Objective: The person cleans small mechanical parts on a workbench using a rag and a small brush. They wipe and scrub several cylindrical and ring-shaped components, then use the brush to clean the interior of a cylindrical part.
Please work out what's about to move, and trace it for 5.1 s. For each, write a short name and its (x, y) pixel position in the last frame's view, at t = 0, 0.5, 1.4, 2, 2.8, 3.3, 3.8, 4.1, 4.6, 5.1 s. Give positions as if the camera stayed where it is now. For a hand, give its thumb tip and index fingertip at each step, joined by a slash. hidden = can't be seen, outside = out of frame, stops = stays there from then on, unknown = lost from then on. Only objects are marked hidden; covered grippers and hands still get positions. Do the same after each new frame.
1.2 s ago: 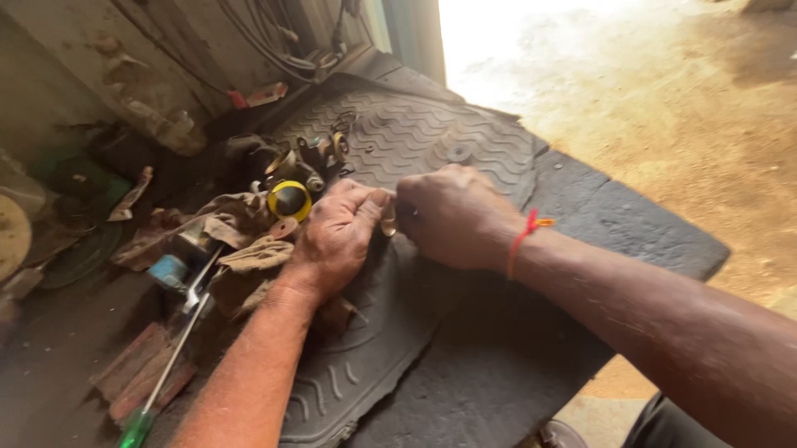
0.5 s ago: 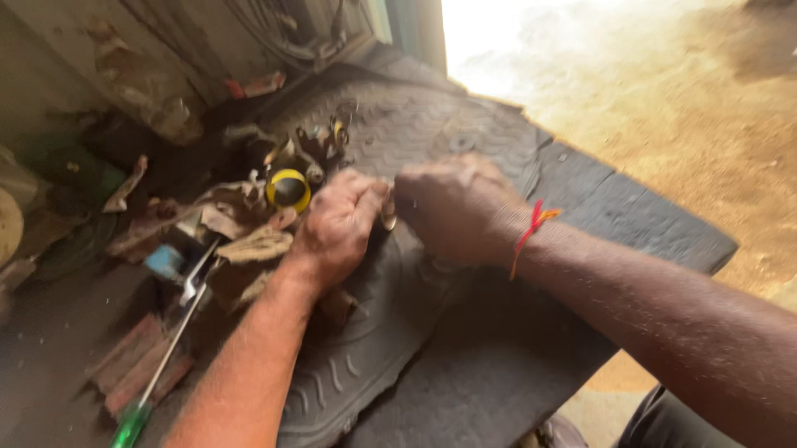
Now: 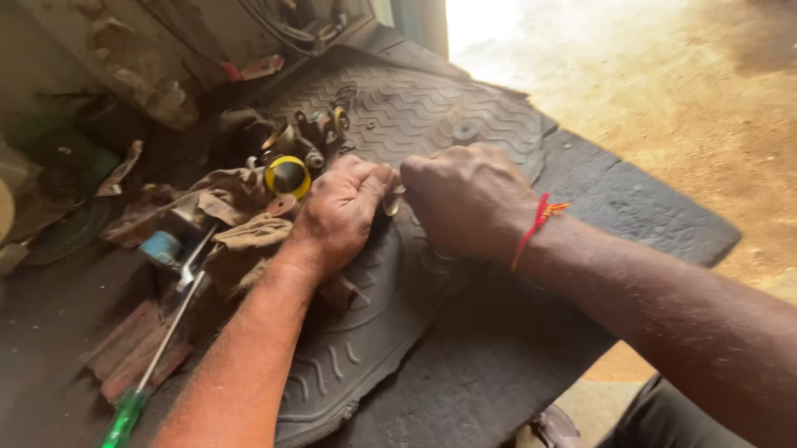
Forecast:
hollow metal cylinder: (387, 202) (384, 204) (386, 203) (379, 191) (386, 195) (391, 198) (381, 182) (390, 100) (406, 107) (370, 157)
small thin brush: (401, 189) hidden hidden hidden (401, 182) (410, 181) (471, 93) (520, 48) (493, 65) (466, 86)
left hand: (386, 169)/(394, 183) (383, 171)/(392, 182) (380, 171)/(391, 181) (392, 197)/(387, 185) (385, 179)/(391, 179) (386, 182)/(396, 172) (389, 189)/(393, 160) (409, 108)/(406, 84) (424, 105)/(415, 91) (373, 179)/(376, 139)
right hand: (418, 195)/(432, 194) (421, 195)/(430, 193) (413, 187)/(429, 189) (405, 190)/(419, 186) (413, 187)/(424, 189) (414, 182)/(435, 173) (482, 81)/(491, 96) (533, 42)/(529, 60) (500, 61)/(509, 72) (466, 85)/(481, 96)

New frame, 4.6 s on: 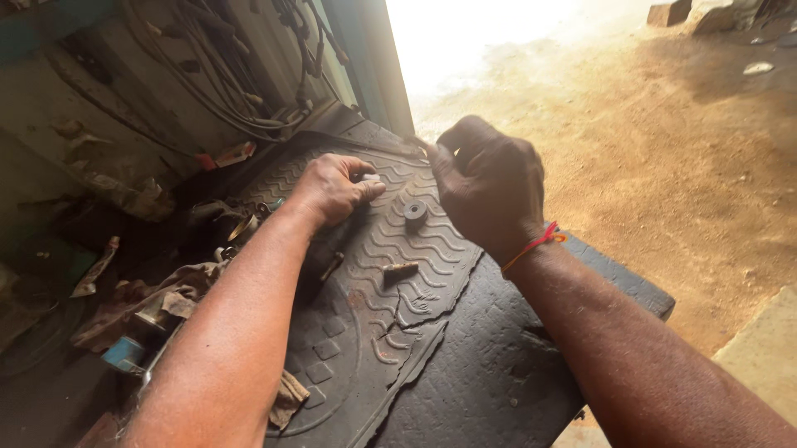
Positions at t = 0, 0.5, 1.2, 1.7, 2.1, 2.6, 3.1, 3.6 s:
hollow metal cylinder: (366, 182) (323, 248) (305, 314) (321, 300) (316, 302) (323, 301) (324, 301) (327, 306)
small thin brush: (428, 148) (403, 173) (346, 278) (332, 290) (325, 293) (331, 288) (342, 292) hidden
left hand: (382, 179)/(375, 165) (327, 270)/(328, 229) (330, 337)/(301, 297) (338, 326)/(325, 282) (338, 323)/(328, 284) (342, 320)/(329, 283) (335, 321)/(328, 282) (337, 325)/(330, 283)
right hand: (434, 144)/(444, 152) (402, 172)/(419, 180) (359, 279)/(369, 272) (346, 293)/(349, 285) (346, 299)/(332, 292) (347, 288)/(353, 281) (357, 295)/(367, 291) (358, 295)/(352, 290)

